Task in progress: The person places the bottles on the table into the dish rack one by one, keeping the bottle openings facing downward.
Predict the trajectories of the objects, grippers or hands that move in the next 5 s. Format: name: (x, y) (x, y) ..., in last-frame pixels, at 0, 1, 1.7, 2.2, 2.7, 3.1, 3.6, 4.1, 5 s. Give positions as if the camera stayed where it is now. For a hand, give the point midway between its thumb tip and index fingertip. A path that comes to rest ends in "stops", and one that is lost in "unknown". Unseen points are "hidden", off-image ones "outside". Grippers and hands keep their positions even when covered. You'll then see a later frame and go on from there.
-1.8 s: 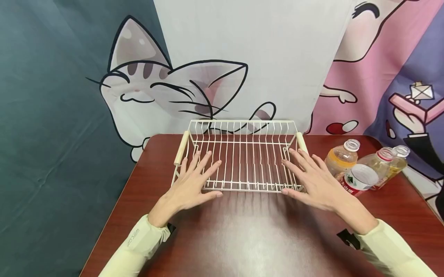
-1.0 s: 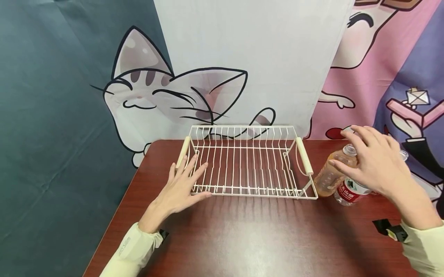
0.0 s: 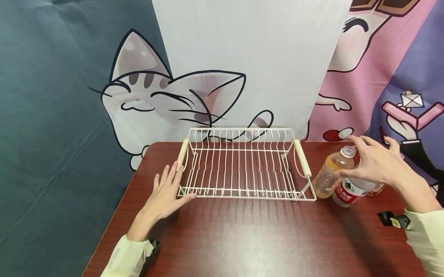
clear water bottle with red and white label: (358, 185) (358, 185) (358, 185) (357, 181) (374, 176) (388, 158) (346, 148) (304, 152) (265, 165)
right hand: (343, 157) (359, 156) (367, 192) (359, 187) (377, 182) (392, 165) (352, 157) (310, 155) (270, 164)

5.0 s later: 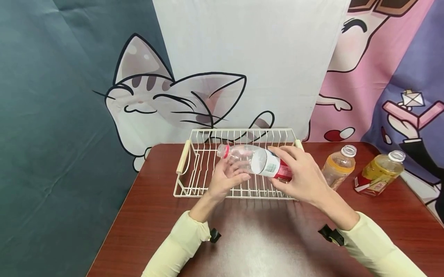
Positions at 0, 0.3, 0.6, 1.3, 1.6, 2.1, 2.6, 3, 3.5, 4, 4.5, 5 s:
clear water bottle with red and white label: (264, 162) (260, 164) (257, 163) (253, 156) (255, 157) (257, 157) (257, 155) (277, 138) (257, 120) (233, 127) (227, 134) (226, 139)
left hand: (247, 162) (244, 160) (242, 159) (233, 156) (234, 158) (235, 159) (235, 158) (215, 167) (187, 174) stops
right hand: (270, 164) (267, 165) (269, 164) (282, 158) (278, 157) (274, 157) (275, 154) (293, 131) (267, 108) (238, 114) (230, 122) (228, 128)

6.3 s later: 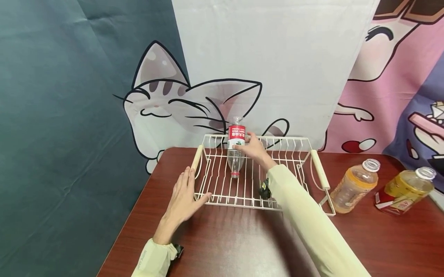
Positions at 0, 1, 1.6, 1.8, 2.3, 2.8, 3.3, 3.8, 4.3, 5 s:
clear bottle with orange label: (354, 187) (354, 187) (354, 187) (354, 187) (356, 187) (359, 185) (367, 175) (350, 160) (300, 171) (281, 177)
right hand: (240, 139) (340, 147) (384, 183) (369, 189) (351, 190) (354, 189) (360, 181) (341, 163) (297, 169) (284, 175)

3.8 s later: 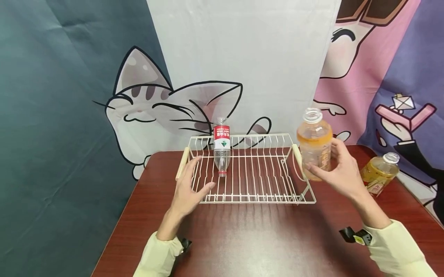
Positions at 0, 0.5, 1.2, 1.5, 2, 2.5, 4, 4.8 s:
clear bottle with orange label: (315, 146) (272, 157) (256, 166) (256, 162) (251, 156) (263, 161) (268, 124) (248, 141)
left hand: (207, 170) (242, 163) (241, 162) (235, 160) (227, 156) (237, 161) (183, 178) (186, 180)
right hand: (316, 154) (277, 162) (266, 169) (277, 161) (289, 161) (277, 157) (275, 112) (250, 128)

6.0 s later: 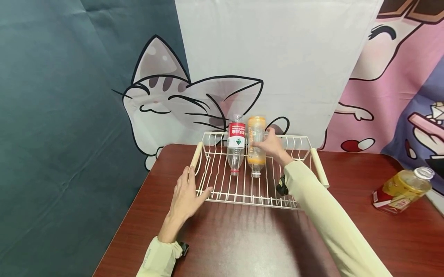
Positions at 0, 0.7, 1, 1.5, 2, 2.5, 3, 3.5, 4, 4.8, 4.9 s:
bottle with yellow and red label: (401, 191) (401, 191) (401, 191) (401, 191) (401, 191) (404, 190) (406, 188) (397, 170) (361, 149) (283, 165) (281, 166)
left hand: (200, 178) (199, 178) (200, 179) (200, 179) (200, 179) (199, 179) (200, 179) (200, 178) (204, 171) (265, 162) (266, 161)
right hand: (260, 136) (261, 137) (277, 128) (387, 118) (441, 183) (408, 189) (409, 191) (397, 170) (357, 150) (280, 164) (279, 166)

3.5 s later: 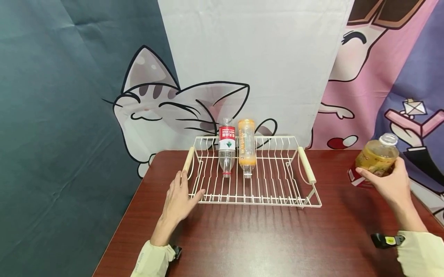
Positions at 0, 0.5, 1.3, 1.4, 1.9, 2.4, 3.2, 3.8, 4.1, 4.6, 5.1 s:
bottle with yellow and red label: (373, 162) (338, 144) (268, 161) (266, 163) (260, 167) (257, 161) (264, 161) (265, 160) (276, 152) (300, 125) (279, 135)
left hand: (192, 181) (196, 173) (253, 160) (253, 160) (256, 162) (246, 157) (250, 159) (251, 162) (237, 163) (191, 172) (195, 179)
right hand: (375, 163) (337, 146) (267, 162) (266, 164) (262, 168) (286, 162) (276, 158) (281, 153) (292, 144) (308, 116) (284, 121)

